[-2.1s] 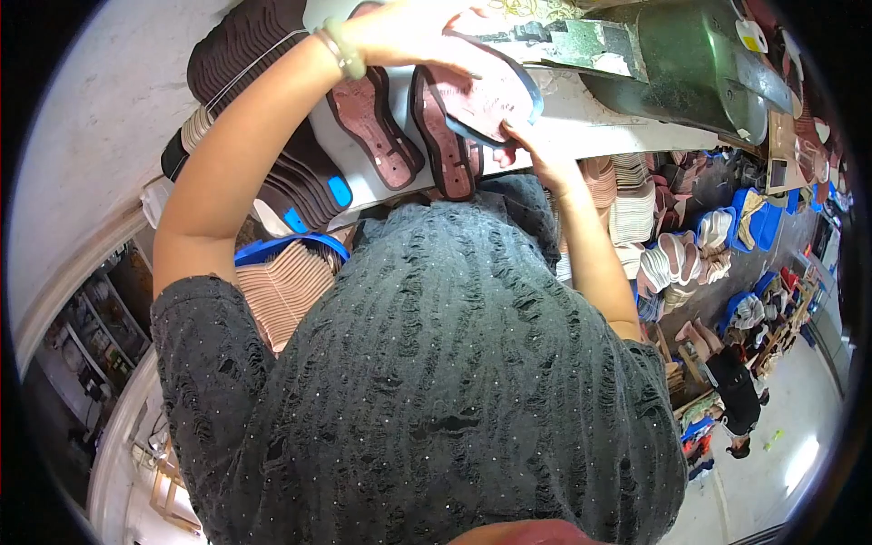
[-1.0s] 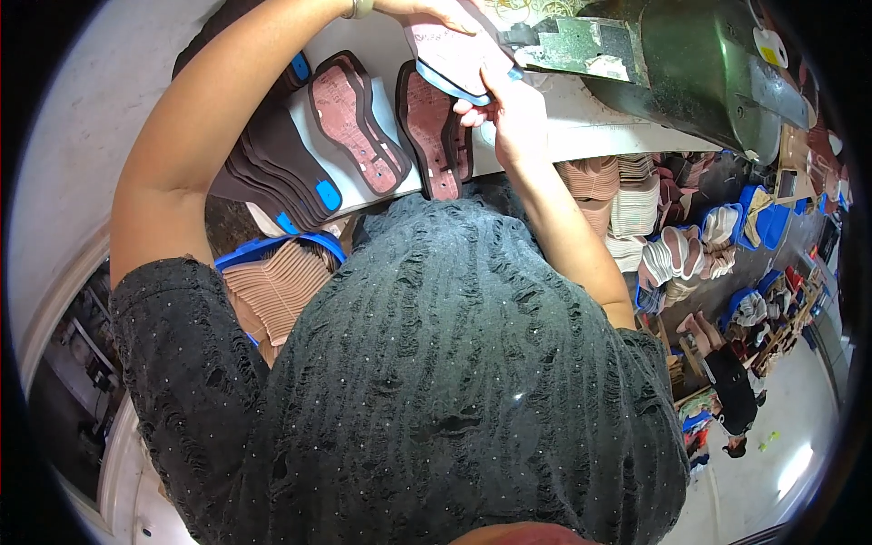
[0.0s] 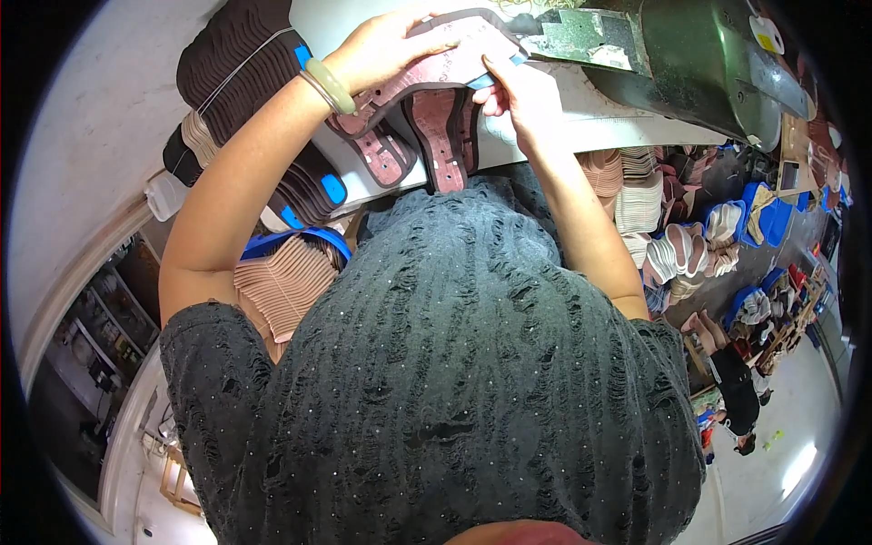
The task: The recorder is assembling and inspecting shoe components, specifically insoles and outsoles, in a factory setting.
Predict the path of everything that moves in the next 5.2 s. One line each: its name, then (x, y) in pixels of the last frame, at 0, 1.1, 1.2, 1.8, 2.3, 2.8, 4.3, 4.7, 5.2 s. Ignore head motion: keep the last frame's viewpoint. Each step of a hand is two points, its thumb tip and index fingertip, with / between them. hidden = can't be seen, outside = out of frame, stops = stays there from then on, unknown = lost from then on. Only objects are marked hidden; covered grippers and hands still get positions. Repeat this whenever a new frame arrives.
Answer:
brown insole with pink underside and blue heel: (433, 65) (478, 85) (481, 85) (497, 60) (450, 92) (455, 103) (418, 170) (409, 172) (421, 166)
left hand: (467, 34)/(477, 15) (482, 48)/(469, 13) (483, 43)/(461, 3) (466, 14)/outside (429, 54)/(436, 30) (461, 124)/(472, 73) (429, 197)/(425, 123) (413, 190)/(423, 124) (432, 187)/(426, 116)
right hand: (487, 63)/(477, 71) (498, 107)/(490, 97) (491, 111)/(487, 98) (511, 81)/(507, 66) (479, 91)/(472, 82) (504, 110)/(494, 93) (458, 160)/(449, 158) (439, 158)/(447, 161) (459, 148)/(455, 123)

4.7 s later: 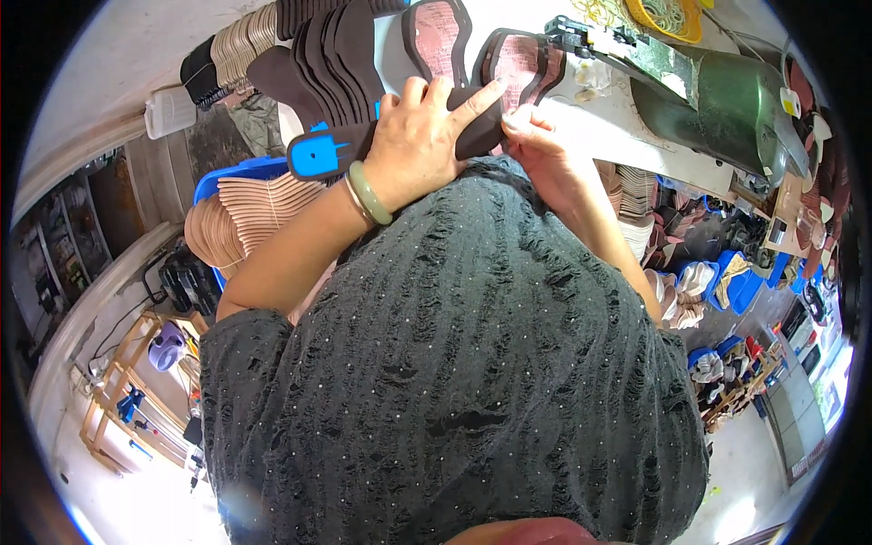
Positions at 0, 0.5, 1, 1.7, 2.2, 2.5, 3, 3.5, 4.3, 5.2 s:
brown insole with pink underside and blue heel: (470, 125) (490, 120) (472, 119) (513, 97) (574, 127) (584, 121) (576, 126) (578, 121) (595, 135) (539, 167)
left hand: (459, 150)/(504, 83) (492, 145)/(514, 74) (472, 99)/(478, 84) (516, 70)/(517, 46) (593, 88)/(605, 80) (602, 73)/(619, 66) (598, 86)/(605, 74) (607, 70)/(581, 69) (617, 97)/(595, 96) (531, 143)/(534, 150)
right hand: (510, 118)/(515, 125) (538, 113)/(537, 91) (519, 79)/(519, 64) (544, 75)/(537, 60) (618, 113)/(617, 95) (629, 109)/(630, 91) (615, 116)/(614, 98) (610, 114)/(610, 104) (615, 141)/(621, 128) (563, 168)/(555, 173)

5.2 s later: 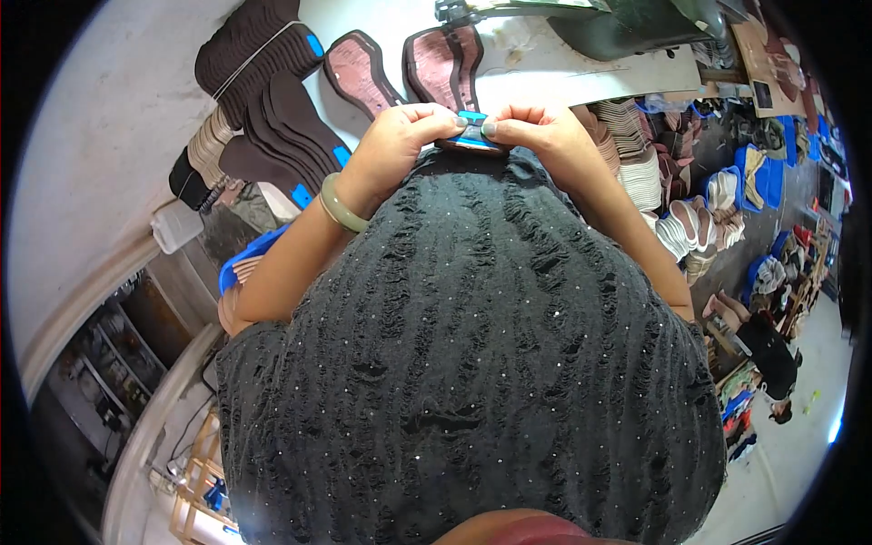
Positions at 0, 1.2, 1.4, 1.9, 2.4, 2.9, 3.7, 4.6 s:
brown insole with pink underside and blue heel: (471, 136) (492, 140) (489, 133) (518, 103) (395, 60) (425, 75) (402, 88) (479, 90)
left hand: (453, 119)/(463, 124) (481, 131)/(480, 128) (489, 146)/(492, 119) (512, 194)/(569, 101) (539, 102)/outside (544, 107)/(553, 8) (522, 110)/(533, 32) (479, 95)/(487, 65)
right hand: (491, 125)/(490, 134) (505, 132)/(491, 113) (512, 129)/(503, 111) (587, 74)/(607, 84) (619, 61)/(593, 46) (586, 62)/(582, 62) (550, 55)/(530, 50) (527, 67)/(516, 68)

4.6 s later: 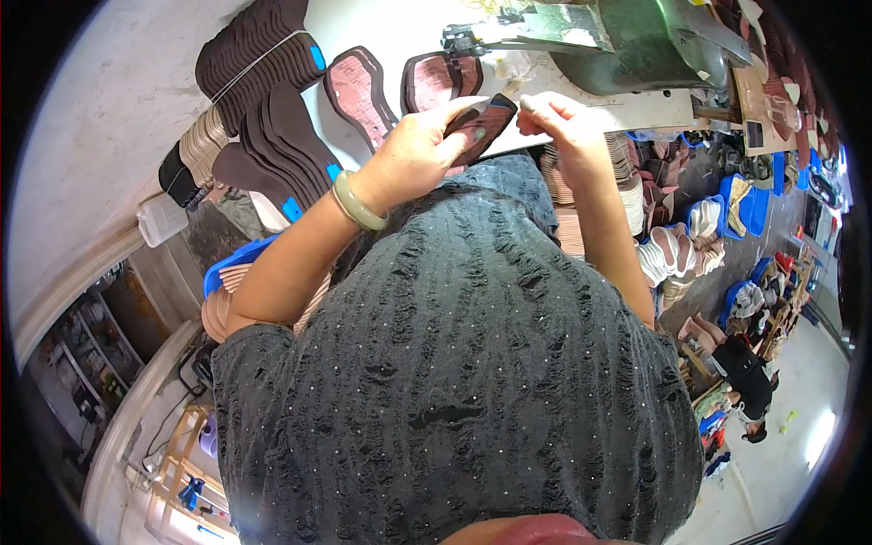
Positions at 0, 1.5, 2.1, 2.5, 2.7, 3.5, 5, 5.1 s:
brown insole with pink underside and blue heel: (477, 131) (462, 43) (460, 44) (455, 39) (453, 41) (416, 47) (526, 126) (522, 165)
left hand: (476, 137)/(487, 105) (492, 25)/(501, 23) (495, 20)/(503, 20) (487, 17)/(496, 11) (488, 14)/(497, 11) (449, 13)/(453, 4) (509, 90)/(524, 78) (529, 86)/(544, 74)
right hand: (525, 111)/(515, 109) (494, 62)/(486, 67) (497, 47)/(491, 57) (506, 41)/(496, 52) (509, 45)/(498, 54) (494, 70)/(484, 77) (551, 185)/(567, 121) (558, 210)/(570, 140)

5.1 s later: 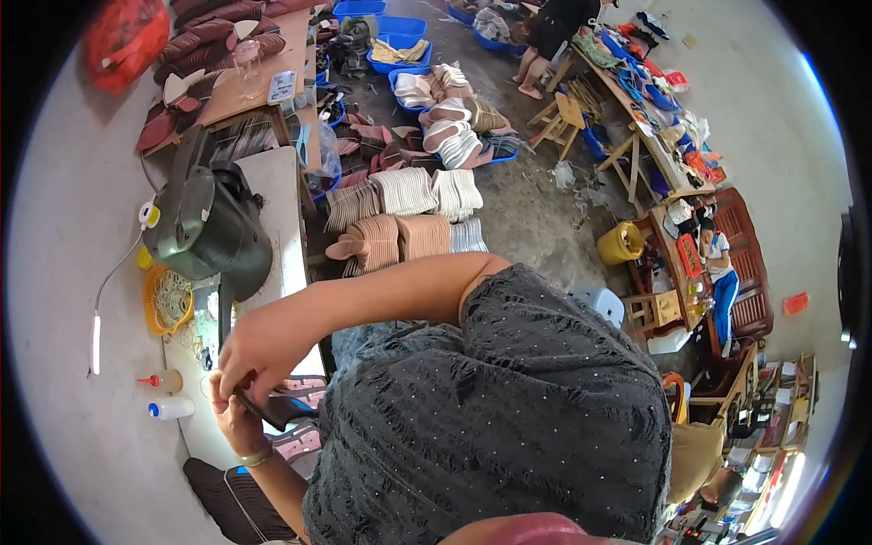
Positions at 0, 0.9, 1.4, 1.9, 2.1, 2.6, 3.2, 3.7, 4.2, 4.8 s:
brown insole with pink underside and blue heel: (270, 406) (287, 400) (272, 427) (303, 459) (307, 493) (301, 479) (293, 483) (303, 500) (305, 473) (301, 491)
stack of brown insoles with pink undersides: (297, 441) (297, 441) (297, 441) (297, 441) (297, 441) (284, 452) (275, 468) (280, 468) (278, 445) (288, 448)
brown insole with pink underside and blue heel: hidden hidden hidden hidden hidden (268, 436) (266, 445) (303, 497) hidden hidden
left hand: (228, 391)/(227, 366) (270, 402)/(302, 388) (254, 425)/(282, 409) (289, 457)/(299, 440) (299, 490)/(302, 473) (298, 478)/(297, 474) (280, 486)/(279, 474) (292, 500)/(286, 484) (299, 472)/(297, 463) (293, 485)/(291, 469)
right hand: (270, 412)/(234, 401) (258, 355)/(257, 364) (250, 370)/(241, 366) (250, 432)/(250, 429) (276, 432)/(265, 424) (298, 443)/(265, 422) (280, 436)/(282, 447) (292, 464)/(288, 450) (302, 456)/(286, 433) (278, 440)/(284, 445)

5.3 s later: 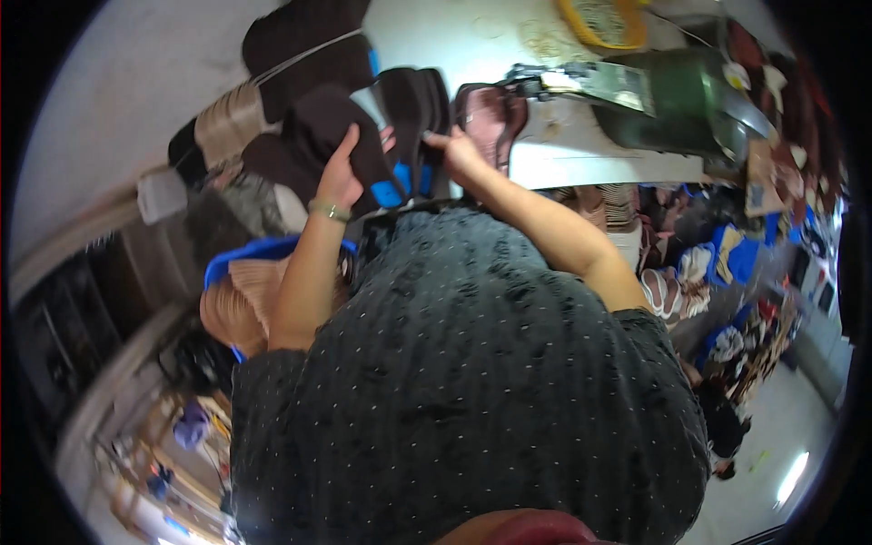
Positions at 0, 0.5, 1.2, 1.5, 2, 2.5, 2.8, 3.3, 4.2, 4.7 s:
brown insole with pink underside and blue heel: (349, 139) (332, 161) (345, 159) (332, 179) hidden hidden hidden hidden hidden hidden
stack of brown insoles with pink undersides: (413, 125) (422, 128) (420, 133) (417, 143) (423, 143) (421, 147) (415, 142) (398, 147) (401, 18) outside
left hand: (350, 127)/(381, 126) (319, 147)/(356, 139) (331, 144)/(372, 133) (308, 160)/(350, 145) (387, 108)/(392, 119) (421, 139)/(399, 124) (426, 144)/(402, 129) (431, 180)/(405, 136) (411, 18)/(393, 18) (427, 22)/(427, 4)
right hand: (424, 136)/(427, 124) (436, 131)/(419, 136) (455, 119)/(432, 122) (456, 116)/(423, 124) (419, 151)/(446, 114) (430, 155)/(445, 127) (426, 168)/(439, 125) (432, 183)/(436, 123) (486, 172)/(479, 164) (516, 178)/(510, 170)

